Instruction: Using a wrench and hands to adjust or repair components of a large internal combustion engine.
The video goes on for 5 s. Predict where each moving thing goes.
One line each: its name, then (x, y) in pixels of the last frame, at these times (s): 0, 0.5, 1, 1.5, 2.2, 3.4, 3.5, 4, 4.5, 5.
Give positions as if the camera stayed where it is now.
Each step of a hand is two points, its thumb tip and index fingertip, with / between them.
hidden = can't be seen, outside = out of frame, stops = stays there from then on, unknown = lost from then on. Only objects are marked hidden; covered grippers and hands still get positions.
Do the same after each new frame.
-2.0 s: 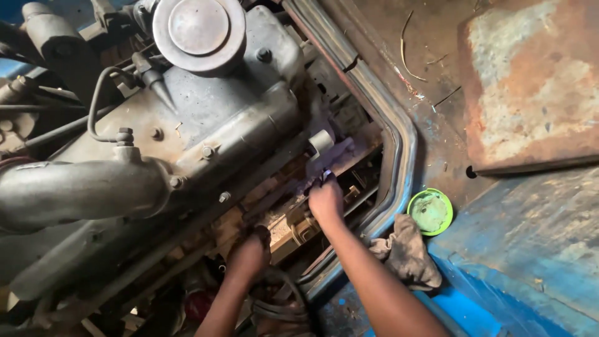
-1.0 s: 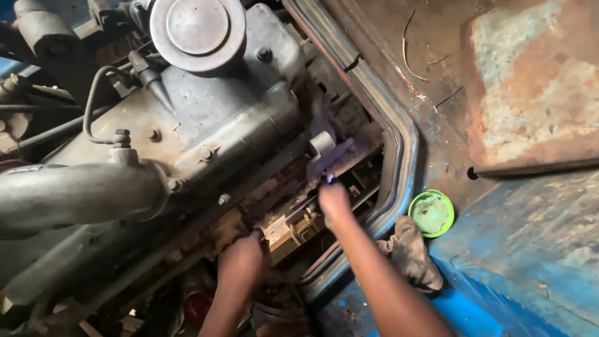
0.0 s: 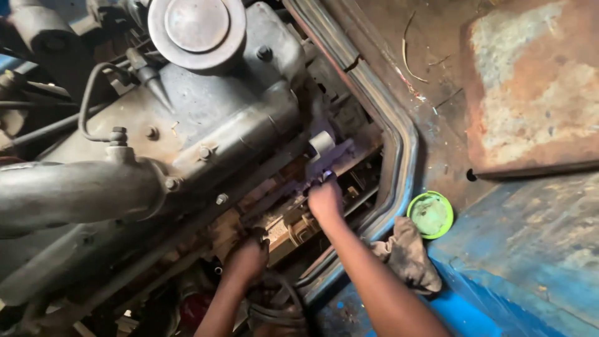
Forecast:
metal offset ring wrench: (291, 208) (291, 216) (291, 213) (290, 204) (296, 208) (293, 216) (303, 218) (292, 207) (297, 214) (294, 209)
left hand: (267, 243)/(261, 237) (283, 246)/(268, 238) (263, 245)/(261, 236) (279, 245)/(269, 221) (288, 244)/(278, 223) (283, 244)/(271, 242) (287, 244)/(272, 248) (277, 244)/(269, 224) (286, 236)/(269, 240) (271, 241)/(266, 233)

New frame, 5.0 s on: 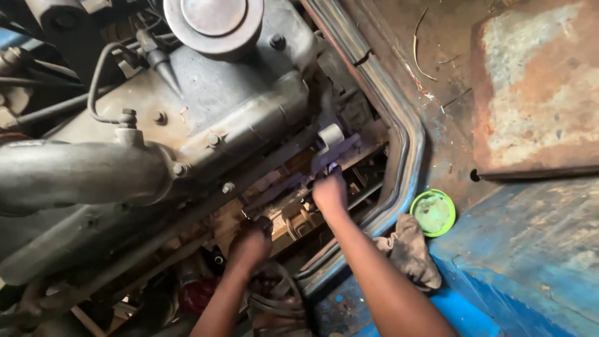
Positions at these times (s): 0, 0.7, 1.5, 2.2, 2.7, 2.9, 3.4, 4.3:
metal offset ring wrench: (296, 199) (311, 209) (308, 202) (294, 199) (301, 208) (296, 200) stops
left hand: (272, 231)/(267, 223) (300, 228)/(281, 239) (291, 226)/(276, 233) (276, 227)/(268, 223) (285, 227)/(270, 227) (270, 228)/(264, 230) (278, 228)/(265, 224) (280, 232)/(270, 220)
right hand: (321, 175)/(324, 176) (324, 172)/(321, 180) (325, 168)/(321, 174) (323, 172)/(327, 165) (322, 172)/(319, 178) (322, 174)/(326, 169) (322, 174)/(325, 165) (319, 171)/(334, 161)

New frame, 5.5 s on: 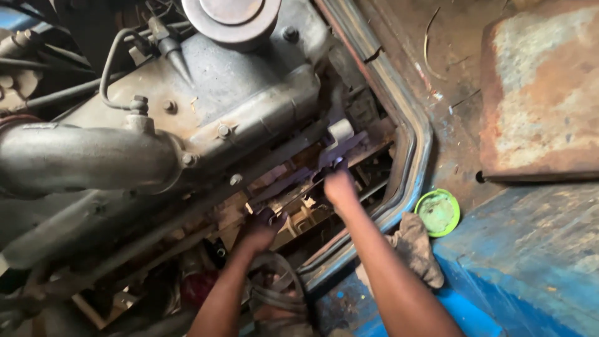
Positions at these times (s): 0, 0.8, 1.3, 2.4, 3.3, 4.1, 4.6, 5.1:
metal offset ring wrench: (299, 196) (300, 188) (303, 189) (310, 189) (301, 206) (357, 174) (323, 188) (327, 181)
left hand: (287, 217)/(275, 218) (276, 217)/(273, 210) (281, 205)/(277, 220) (276, 220)/(275, 218) (281, 229)/(273, 225) (280, 249)/(270, 237) (309, 212)/(293, 180) (306, 231)/(297, 207)
right hand: (330, 170)/(338, 162) (326, 164)/(338, 157) (323, 171)/(325, 166) (287, 208)/(279, 213) (343, 179)/(334, 177) (364, 147)/(354, 149) (324, 190)/(323, 197) (351, 154)/(355, 149)

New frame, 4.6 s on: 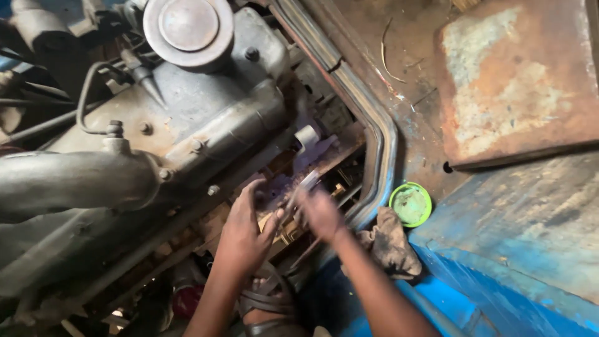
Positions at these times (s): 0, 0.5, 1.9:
metal offset ring wrench: (299, 192) (306, 187) (338, 173)
left hand: (281, 213)/(264, 186) (286, 235)/(276, 213) (325, 229)/(316, 190)
right hand: (299, 194)/(300, 201) (325, 159)/(329, 154) (329, 154)/(336, 152)

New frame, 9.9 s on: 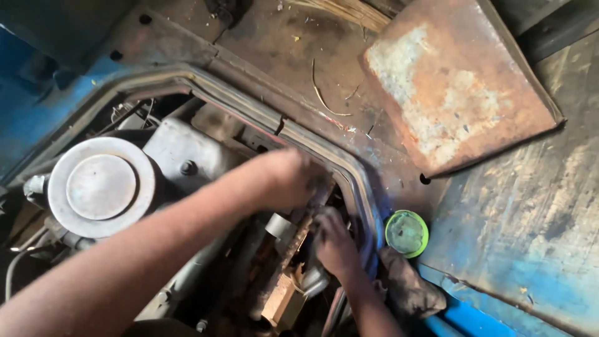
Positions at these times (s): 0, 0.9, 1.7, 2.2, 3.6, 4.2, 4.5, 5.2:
metal offset ring wrench: (316, 234) (313, 247) (350, 196) (303, 244) (302, 242) (350, 196) (301, 243) (353, 194)
left hand: (313, 183)/(321, 175) (310, 201)/(312, 204) (322, 203)/(326, 205) (312, 203)/(315, 203) (312, 202)/(314, 201) (316, 199)/(323, 201) (315, 201)/(318, 200) (315, 204)/(316, 203)
right hand: (315, 227)/(317, 216) (292, 250)/(296, 240) (355, 169)/(353, 188) (281, 242)/(292, 239) (269, 269)/(278, 264) (350, 165)/(347, 198) (275, 259)/(276, 247) (355, 159)/(351, 189)

